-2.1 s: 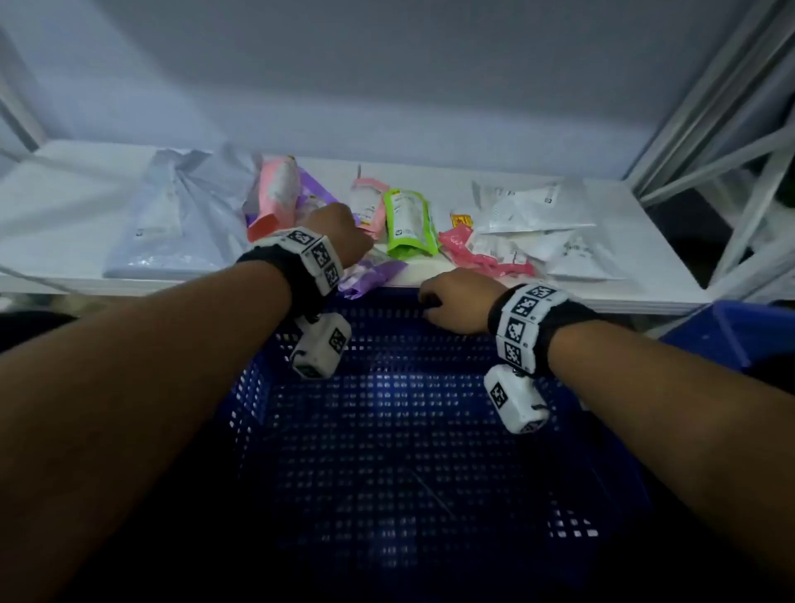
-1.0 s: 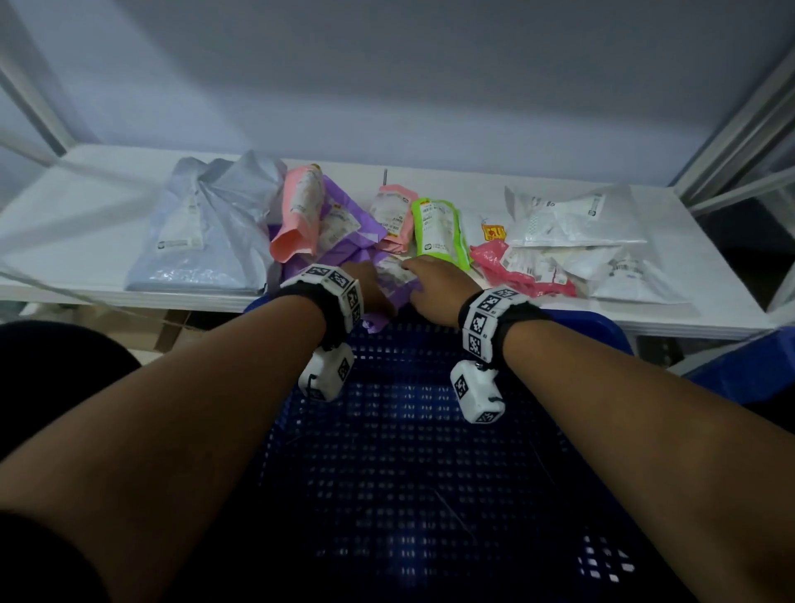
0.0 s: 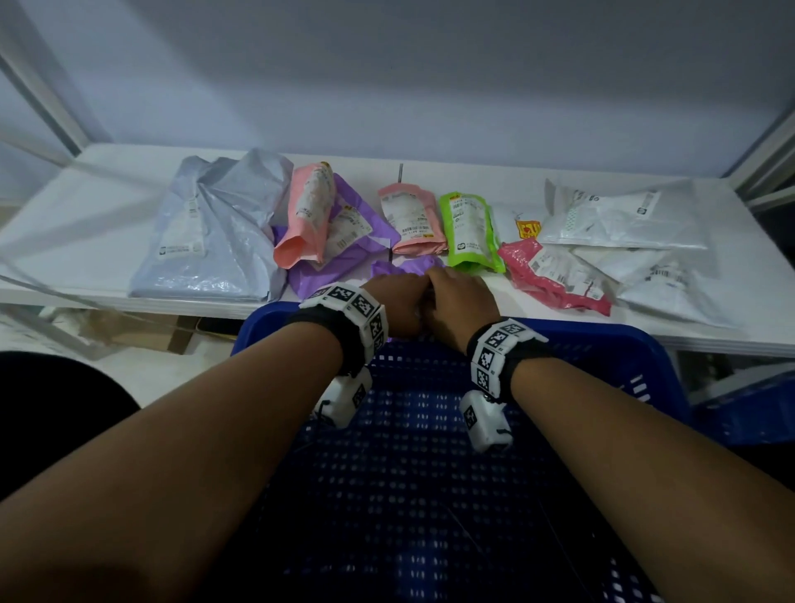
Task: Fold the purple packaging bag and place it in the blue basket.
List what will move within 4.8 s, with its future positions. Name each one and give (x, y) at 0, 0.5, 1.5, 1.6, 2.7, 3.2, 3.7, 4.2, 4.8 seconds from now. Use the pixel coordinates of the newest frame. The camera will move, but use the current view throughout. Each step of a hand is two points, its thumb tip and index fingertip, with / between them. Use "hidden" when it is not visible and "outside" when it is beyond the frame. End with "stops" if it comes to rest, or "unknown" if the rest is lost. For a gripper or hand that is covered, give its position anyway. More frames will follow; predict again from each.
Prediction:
small purple packaging bag: (412, 267) (411, 292) (413, 298) (414, 298) (430, 293) (428, 292) (435, 287) (451, 280) (470, 270)
left hand: (418, 321)/(423, 299) (397, 339)/(398, 274) (422, 345)/(412, 265) (423, 343)/(410, 265) (422, 338)/(399, 261) (420, 330)/(408, 272) (418, 320)/(408, 282) (446, 315)/(430, 280) (470, 279)/(463, 250)
right hand: (422, 301)/(431, 286) (403, 313)/(420, 271) (400, 327)/(420, 266) (402, 325)/(420, 265) (438, 330)/(452, 273) (441, 324)/(453, 271) (463, 294)/(478, 267) (472, 279)/(488, 259) (475, 294)/(479, 259)

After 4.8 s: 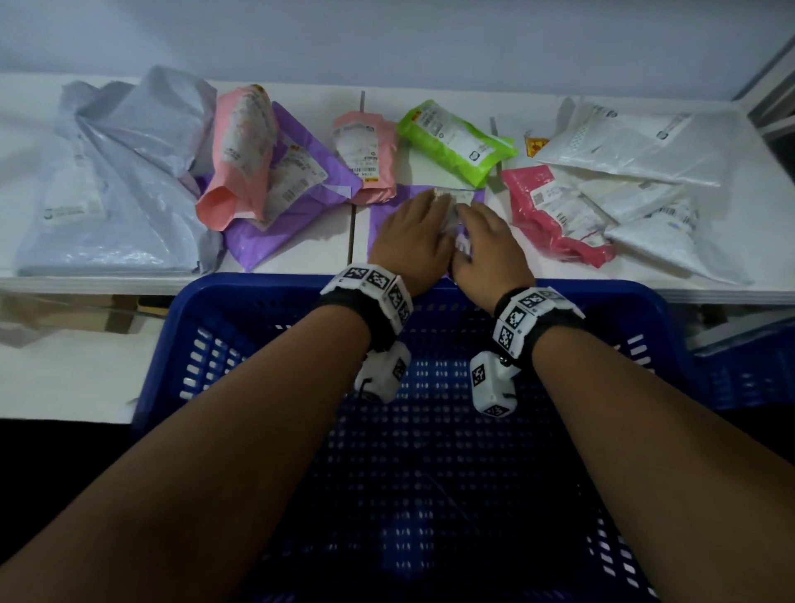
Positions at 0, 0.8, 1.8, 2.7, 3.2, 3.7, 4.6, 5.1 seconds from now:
small purple packaging bag: (450, 221) (461, 216) (421, 221) (424, 220) (421, 220) (423, 218) (426, 214) (457, 216)
left hand: (450, 232)/(441, 197) (408, 257)/(391, 204) (429, 256)/(388, 200) (425, 259)/(407, 200) (427, 258)/(406, 200) (424, 262)/(398, 200) (423, 225)/(397, 197) (410, 248)/(402, 199)
right hand: (455, 250)/(460, 207) (399, 224)/(410, 179) (423, 230)/(457, 190) (422, 229)/(455, 189) (422, 230)/(455, 189) (427, 228)/(457, 190) (433, 226)/(454, 189) (375, 220)/(380, 195)

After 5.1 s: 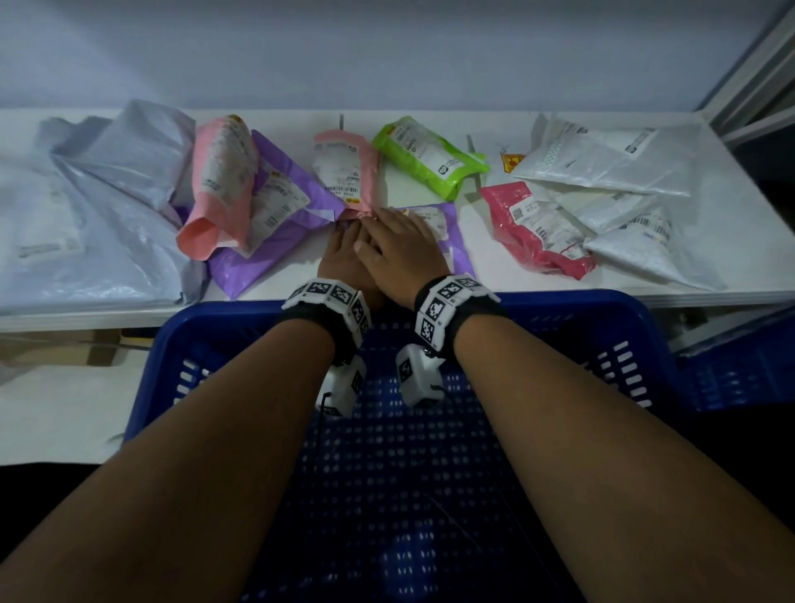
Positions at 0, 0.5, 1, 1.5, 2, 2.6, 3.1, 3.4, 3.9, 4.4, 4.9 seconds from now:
small purple packaging bag: (441, 234) (408, 258) (400, 245) (405, 240) (409, 242) (409, 241) (409, 240) (411, 239) (412, 241) (406, 239) (409, 246)
left hand: (397, 268)/(386, 220) (410, 252)/(384, 218) (410, 253)/(386, 214) (414, 252)/(385, 216) (427, 276)/(386, 216) (428, 277)/(384, 214) (429, 276)/(385, 214) (423, 262)/(387, 208) (419, 266)/(389, 213) (412, 271)/(341, 225) (375, 255)/(333, 233)
right hand: (360, 241)/(364, 216) (404, 215)/(416, 198) (398, 224)/(409, 202) (417, 226)/(433, 200) (423, 234)/(438, 204) (418, 235)/(438, 203) (423, 233)/(438, 204) (426, 231)/(443, 204) (426, 232)/(450, 207) (433, 245)/(471, 224) (449, 272)/(467, 237)

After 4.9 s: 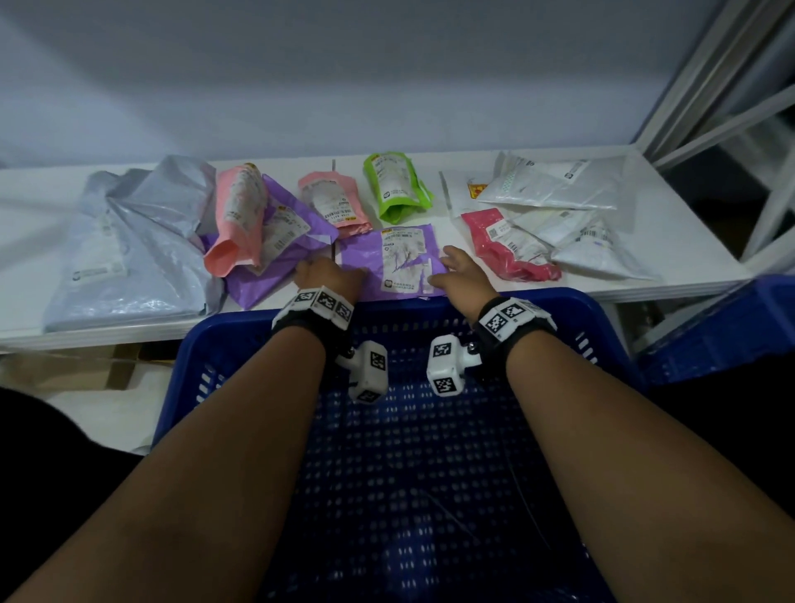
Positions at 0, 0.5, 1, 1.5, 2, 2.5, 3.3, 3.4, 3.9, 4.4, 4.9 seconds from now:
small purple packaging bag: (394, 261) (383, 278) (386, 279) (386, 282) (387, 288) (400, 291) (422, 388) (416, 395) (397, 399) (410, 389) (390, 391)
left hand: (365, 270)/(329, 255) (348, 268)/(333, 270) (354, 272)/(337, 270) (357, 276)/(341, 250) (365, 285)/(325, 288) (364, 304)/(352, 314) (404, 370)/(393, 369) (387, 353)/(388, 364) (352, 338)/(356, 384) (384, 348)/(379, 386) (368, 402)/(366, 397)
right hand: (427, 279)/(441, 251) (419, 283)/(425, 271) (417, 282)/(423, 274) (416, 280)/(416, 291) (418, 290)/(420, 283) (444, 300)/(442, 284) (442, 350)/(431, 362) (435, 354)/(429, 364) (430, 345)/(437, 380) (456, 336)/(461, 370) (416, 416)/(421, 383)

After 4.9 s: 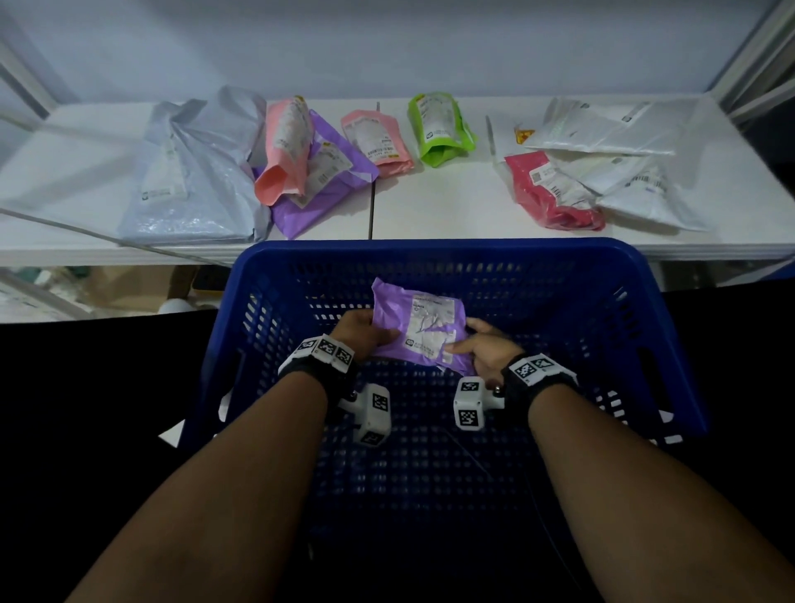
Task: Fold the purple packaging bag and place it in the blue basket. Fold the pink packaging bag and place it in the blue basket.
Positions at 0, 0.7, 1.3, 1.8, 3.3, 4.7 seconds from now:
small purple packaging bag: (420, 326) (366, 372) (329, 355) (324, 347) (349, 368) (349, 368)
dark pink packaging bag: (553, 191) (553, 191) (553, 191) (553, 191) (553, 191) (490, 189)
left hand: (398, 336)/(396, 332) (332, 365)/(326, 364) (365, 372)/(351, 347) (354, 374)/(338, 341) (477, 237)/(472, 217) (481, 206)/(486, 207)
right hand: (443, 353)/(450, 325) (394, 391)/(393, 391) (359, 369)/(360, 350) (342, 386)/(345, 346) (508, 254)/(504, 243) (542, 256)/(529, 255)

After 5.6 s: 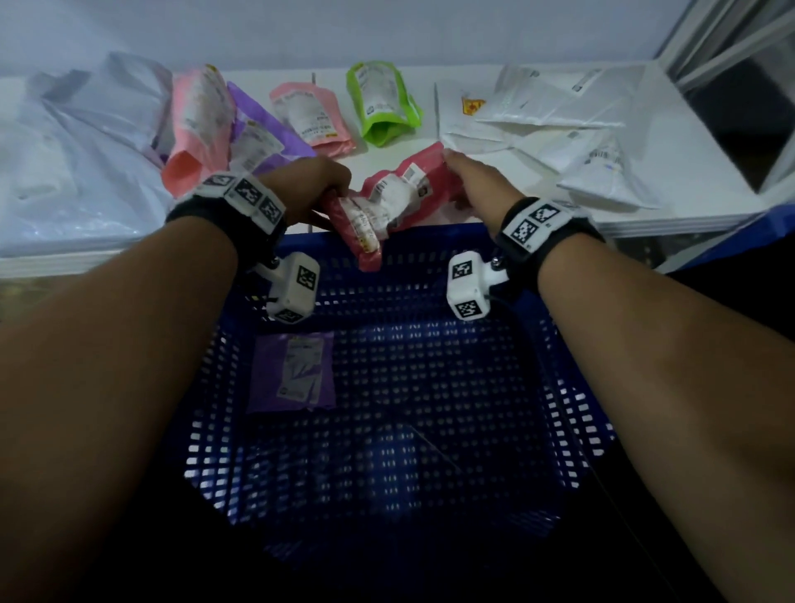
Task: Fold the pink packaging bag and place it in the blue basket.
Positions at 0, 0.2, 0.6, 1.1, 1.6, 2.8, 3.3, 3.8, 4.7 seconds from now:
dark pink packaging bag: (395, 201) (385, 207) (376, 195) (377, 194) (383, 191) (392, 191) (399, 187) (415, 180) (407, 185)
left hand: (340, 191)/(344, 187) (337, 192)/(339, 192) (318, 160)/(316, 173) (307, 157)/(301, 168) (336, 177)/(338, 167) (361, 192)/(353, 165) (353, 215)/(340, 181) (361, 193)/(351, 167) (370, 216)/(356, 169)
right hand: (442, 146)/(434, 178) (416, 133)/(415, 164) (406, 158)/(403, 187) (401, 179)/(415, 176) (405, 161)/(419, 147) (421, 190)/(422, 161) (311, 181)/(321, 177) (363, 187)/(370, 166) (341, 180)/(349, 163)

